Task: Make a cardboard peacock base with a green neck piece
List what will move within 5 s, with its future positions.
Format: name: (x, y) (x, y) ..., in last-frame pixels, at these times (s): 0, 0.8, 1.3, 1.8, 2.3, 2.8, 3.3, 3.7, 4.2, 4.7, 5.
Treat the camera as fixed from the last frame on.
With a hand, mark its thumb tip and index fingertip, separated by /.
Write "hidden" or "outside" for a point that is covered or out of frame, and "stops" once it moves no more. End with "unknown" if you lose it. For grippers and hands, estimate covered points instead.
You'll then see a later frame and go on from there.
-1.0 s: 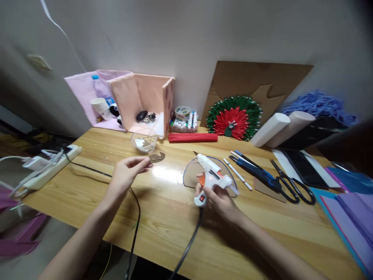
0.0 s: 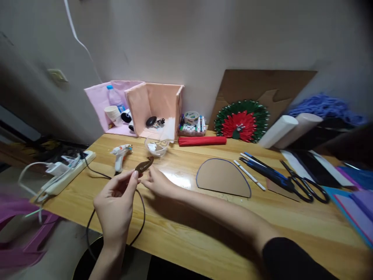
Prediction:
green cardboard peacock neck piece: (143, 166) (234, 180) (232, 184) (235, 183) (238, 182) (243, 187) (244, 190) (247, 189) (237, 182) (232, 187) (230, 182)
left hand: (139, 175)/(137, 170) (232, 191)/(233, 189) (229, 186)/(229, 187) (224, 180)/(223, 180) (228, 187)/(229, 186) (233, 192)/(235, 192) (235, 194)/(236, 194) (235, 191)/(236, 194) (220, 175)/(221, 180) (222, 178)/(222, 179) (216, 177)/(216, 179)

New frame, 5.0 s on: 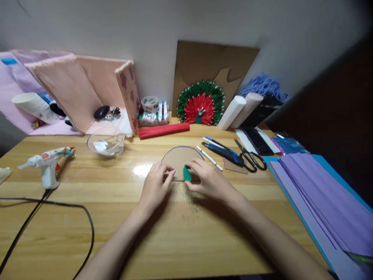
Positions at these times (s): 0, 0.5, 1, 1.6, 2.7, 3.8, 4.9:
left hand: (173, 172)/(174, 173) (172, 175)/(177, 173) (174, 176)/(178, 175) (172, 177)/(178, 177) (173, 178)/(178, 177) (168, 173)/(170, 167) (161, 170)/(161, 167)

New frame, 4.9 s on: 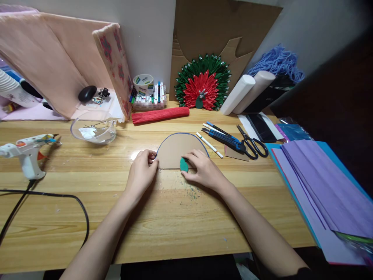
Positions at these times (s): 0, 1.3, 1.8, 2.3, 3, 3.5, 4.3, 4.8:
green cardboard peacock neck piece: (184, 165) (184, 165) (184, 165) (184, 165) (184, 165) (184, 165) (184, 164) (191, 152)
left hand: (157, 158)/(157, 155) (154, 161)/(157, 155) (156, 160)/(157, 155) (157, 159)/(157, 156) (155, 153)/(157, 157) (155, 152)/(158, 157) (156, 154)/(155, 153) (153, 145)/(159, 157)
right hand: (185, 170)/(181, 159) (183, 172)/(181, 158) (222, 140)/(213, 144) (189, 173)/(183, 160) (187, 172)/(182, 162) (188, 174)/(181, 168) (205, 153)/(201, 147) (206, 158)/(199, 151)

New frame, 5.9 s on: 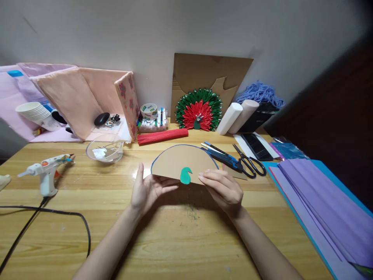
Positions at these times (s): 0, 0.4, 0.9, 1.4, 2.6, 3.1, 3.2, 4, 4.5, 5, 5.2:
green cardboard peacock neck piece: (185, 177) (177, 165) (195, 178) (196, 179) (194, 177) (190, 173) stops
blue-edged cardboard semicircle: (184, 163) (174, 149) (191, 160) (192, 162) (191, 161) (186, 158) stops
left hand: (149, 163)/(170, 167) (158, 168)/(162, 161) (175, 178)/(178, 168) (177, 178)/(182, 170) (175, 177)/(180, 170) (172, 176)/(177, 168) (172, 176)/(177, 168) (172, 175)/(179, 172) (172, 176)/(179, 174) stops
right hand: (206, 182)/(198, 181) (199, 173)/(206, 157) (196, 172)/(194, 172) (197, 171)/(195, 170) (196, 173)/(194, 165) (191, 176)/(187, 171) (192, 175)/(187, 171) (191, 175)/(186, 172) (191, 175)/(186, 175) stops

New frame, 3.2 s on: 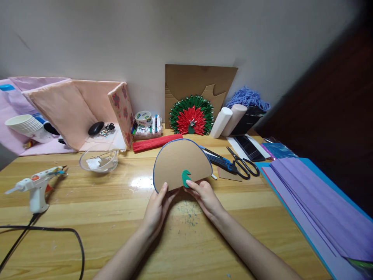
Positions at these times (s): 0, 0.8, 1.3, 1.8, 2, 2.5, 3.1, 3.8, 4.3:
green cardboard peacock neck piece: (186, 179) (185, 180) (185, 180) (186, 179) (186, 179) (187, 179) (187, 179) (185, 177) (175, 177)
blue-edged cardboard semicircle: (181, 164) (181, 167) (181, 168) (182, 165) (183, 165) (182, 165) (183, 165) (181, 164) (173, 168)
left hand: (168, 183)/(173, 175) (168, 182)/(175, 179) (168, 183)/(175, 180) (170, 183)/(176, 180) (171, 182)/(177, 180) (171, 184)/(176, 179) (171, 184)/(177, 180) (168, 182)/(173, 178) (160, 176)/(162, 180)
right hand: (187, 181)/(183, 177) (186, 181)/(182, 178) (186, 181)/(182, 181) (187, 180)/(184, 182) (187, 180)/(184, 183) (187, 180)/(185, 183) (187, 182)/(183, 181) (189, 179)/(185, 180) (214, 165)/(212, 165)

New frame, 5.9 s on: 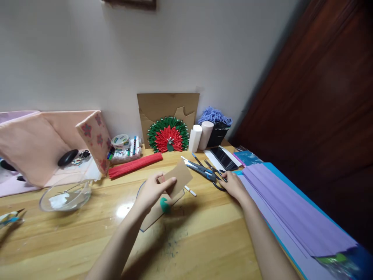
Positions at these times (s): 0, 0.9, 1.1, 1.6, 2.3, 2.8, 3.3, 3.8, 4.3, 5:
small cardboard scrap: (177, 178) (152, 170) (155, 171) (166, 178) (166, 179) (163, 179) (161, 177) (165, 180) (167, 184) (174, 187)
black scissors: (217, 175) (200, 181) (195, 182) (186, 198) (185, 199) (184, 199) (184, 198) (184, 200) (186, 202) (192, 198)
left hand: (177, 178)/(173, 182) (156, 173)/(153, 180) (159, 173)/(159, 178) (169, 179)/(171, 182) (170, 179)/(170, 183) (168, 179)/(168, 181) (165, 177)/(165, 179) (169, 181)/(165, 190) (171, 185)/(166, 192) (173, 187)/(175, 189)

